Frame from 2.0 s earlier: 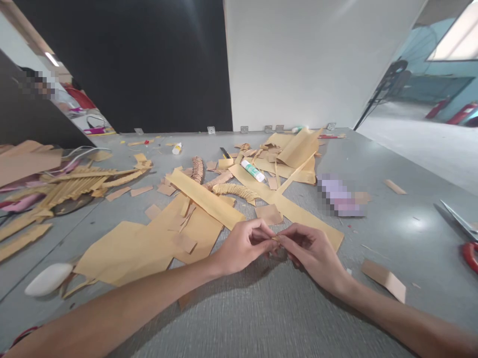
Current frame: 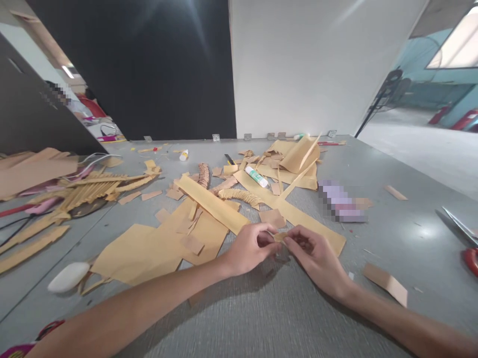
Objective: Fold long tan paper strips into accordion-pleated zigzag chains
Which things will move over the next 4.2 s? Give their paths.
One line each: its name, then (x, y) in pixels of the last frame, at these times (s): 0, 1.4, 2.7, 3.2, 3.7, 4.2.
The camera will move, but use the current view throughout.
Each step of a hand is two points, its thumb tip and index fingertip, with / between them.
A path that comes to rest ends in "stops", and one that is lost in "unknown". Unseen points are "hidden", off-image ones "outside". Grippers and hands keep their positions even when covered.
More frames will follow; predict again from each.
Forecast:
small folded tan paper piece: (280, 238) (299, 236) (289, 239) (286, 237) (292, 242) (283, 241)
pleated tan paper chain: (240, 195) (275, 225) (262, 243) (259, 265) (273, 273) (274, 275)
left hand: (287, 245)/(283, 241) (271, 238)/(288, 233) (289, 242)/(284, 225) (286, 238)/(287, 224) (284, 244)/(277, 230) (284, 249)/(277, 235)
right hand: (284, 236)/(287, 244) (305, 237)/(305, 232) (292, 235)/(287, 234) (290, 236)/(282, 235) (291, 244)/(287, 241) (287, 247)/(282, 246)

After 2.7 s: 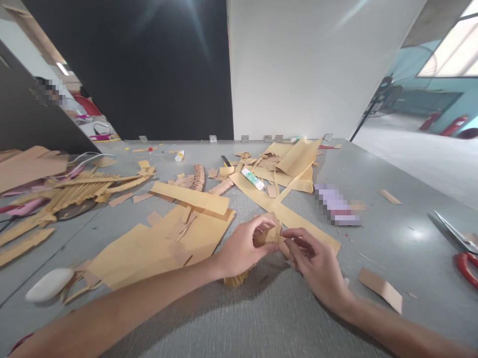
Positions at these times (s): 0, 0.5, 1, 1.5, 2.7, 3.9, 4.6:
small folded tan paper piece: (284, 244) (281, 242) (287, 247) (278, 246) (283, 245) (281, 254) (277, 261)
pleated tan paper chain: (255, 249) (253, 272) (267, 282) (268, 283) (268, 281) (268, 286) (267, 287)
left hand: (284, 247)/(279, 229) (281, 244)/(282, 228) (279, 250)/(272, 235) (279, 254)/(272, 239) (276, 251)/(272, 241) (271, 262)/(279, 271) (276, 272)/(277, 254)
right hand: (287, 240)/(283, 239) (285, 241)/(278, 239) (286, 249)/(282, 246) (282, 252)/(277, 252) (289, 250)/(280, 240) (289, 259)/(285, 265) (287, 260)/(286, 267)

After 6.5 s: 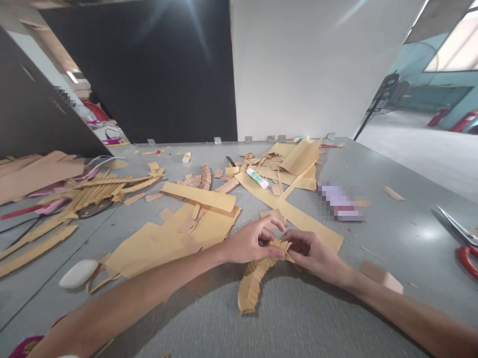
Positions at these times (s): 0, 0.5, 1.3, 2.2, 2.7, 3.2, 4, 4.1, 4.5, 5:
small folded tan paper piece: (288, 254) (286, 242) hidden hidden hidden hidden hidden hidden hidden hidden
pleated tan paper chain: (252, 275) (256, 268) (259, 208) stops
long tan paper strip: (199, 196) (199, 196) (190, 193) (206, 254) (266, 285) (273, 284) (271, 287) (270, 289) (271, 291) (261, 294)
brown cardboard square: (272, 216) (272, 216) (275, 221) (289, 234) (295, 219) (294, 231) (293, 231) (294, 232) (299, 221) (305, 230)
left hand: (291, 259)/(286, 236) (287, 244)/(282, 239) (232, 202)/(236, 195) (250, 189)/(247, 168) (300, 232)/(289, 200) (283, 224)/(285, 217) (280, 225)/(289, 217) (281, 226)/(289, 218) (296, 237)/(302, 231) (300, 238)/(295, 254)
right hand: (286, 254)/(280, 251) (288, 233)/(283, 240) (286, 237)/(280, 239) (296, 227)/(294, 228) (301, 220)/(308, 210) (300, 218)/(308, 234) (299, 223)/(307, 238) (298, 226)/(305, 239) (301, 225)/(308, 238) (304, 236)/(311, 242)

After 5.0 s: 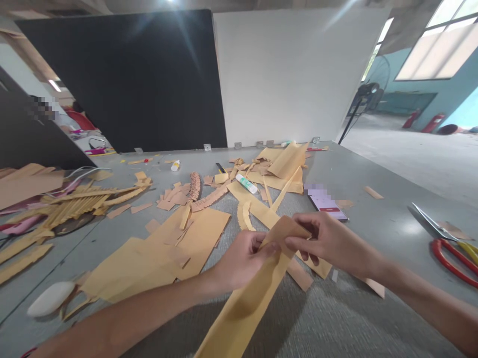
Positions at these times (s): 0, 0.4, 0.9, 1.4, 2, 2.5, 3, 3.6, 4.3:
long tan paper strip: (245, 304) (239, 304) (239, 303) (239, 306) (241, 305) (245, 304) (255, 298) (247, 300) (251, 299)
brown cardboard square: (288, 235) (284, 234) (283, 235) (287, 233) (291, 231) (295, 230) (293, 231) (291, 231) (269, 221)
left hand: (283, 243)/(280, 259) (284, 244)/(278, 266) (283, 247)/(279, 266) (284, 247)/(279, 266) (291, 265)/(291, 265) (287, 246)/(278, 266) (280, 238)/(274, 264) (276, 241)/(264, 263) (270, 240)/(245, 259)
right hand: (288, 240)/(296, 246) (282, 235)/(287, 248) (282, 235)/(285, 247) (282, 245)/(289, 247) (285, 244)/(285, 241) (289, 246)/(292, 244) (288, 239)/(305, 244) (286, 239)/(298, 247) (286, 252)/(272, 238)

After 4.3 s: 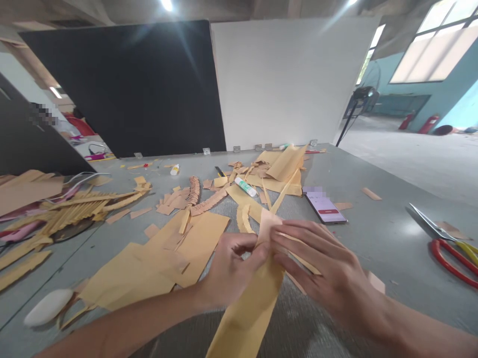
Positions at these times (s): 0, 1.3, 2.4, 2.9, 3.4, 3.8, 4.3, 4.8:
long tan paper strip: (251, 303) (267, 295) (265, 299) (260, 305) (256, 316) (252, 291) (275, 291) (278, 291)
brown cardboard square: (268, 225) (281, 214) (269, 231) (280, 246) (281, 271) (273, 226) (275, 226) (279, 228)
left hand: (269, 244)/(245, 264) (269, 241)/(271, 227) (268, 255)/(285, 249) (264, 216)/(267, 238) (273, 240)/(279, 254) (263, 224)/(262, 225) (265, 226)/(258, 230) (271, 231)/(271, 235)
right hand: (285, 256)/(271, 241) (290, 234)/(286, 225) (304, 253)/(284, 242) (324, 264)/(291, 254) (321, 259)/(289, 252) (298, 219)/(284, 216) (287, 224)/(283, 233) (288, 222)/(291, 234)

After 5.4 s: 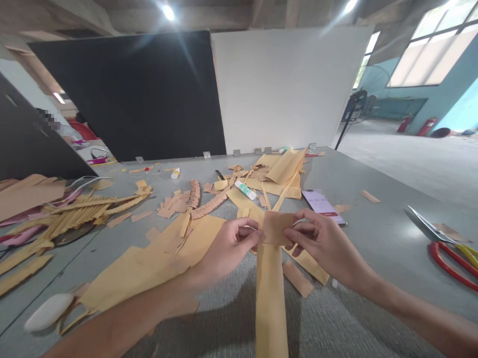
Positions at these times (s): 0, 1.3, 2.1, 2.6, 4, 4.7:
long tan paper strip: (270, 295) (272, 294) (268, 293) (271, 293) (274, 297) (244, 307)
brown cardboard square: (279, 228) (285, 242) (292, 232) (294, 236) (286, 246) (283, 230)
left hand: (267, 232)/(267, 235) (277, 251)/(273, 241) (269, 244)/(266, 240) (271, 246)/(272, 235) (257, 226)/(256, 241) (256, 266)/(256, 252)
right hand: (285, 229)/(291, 231) (284, 228)/(286, 240) (295, 224)/(296, 229) (277, 239)/(281, 248) (267, 254)/(266, 260) (284, 234)/(282, 232)

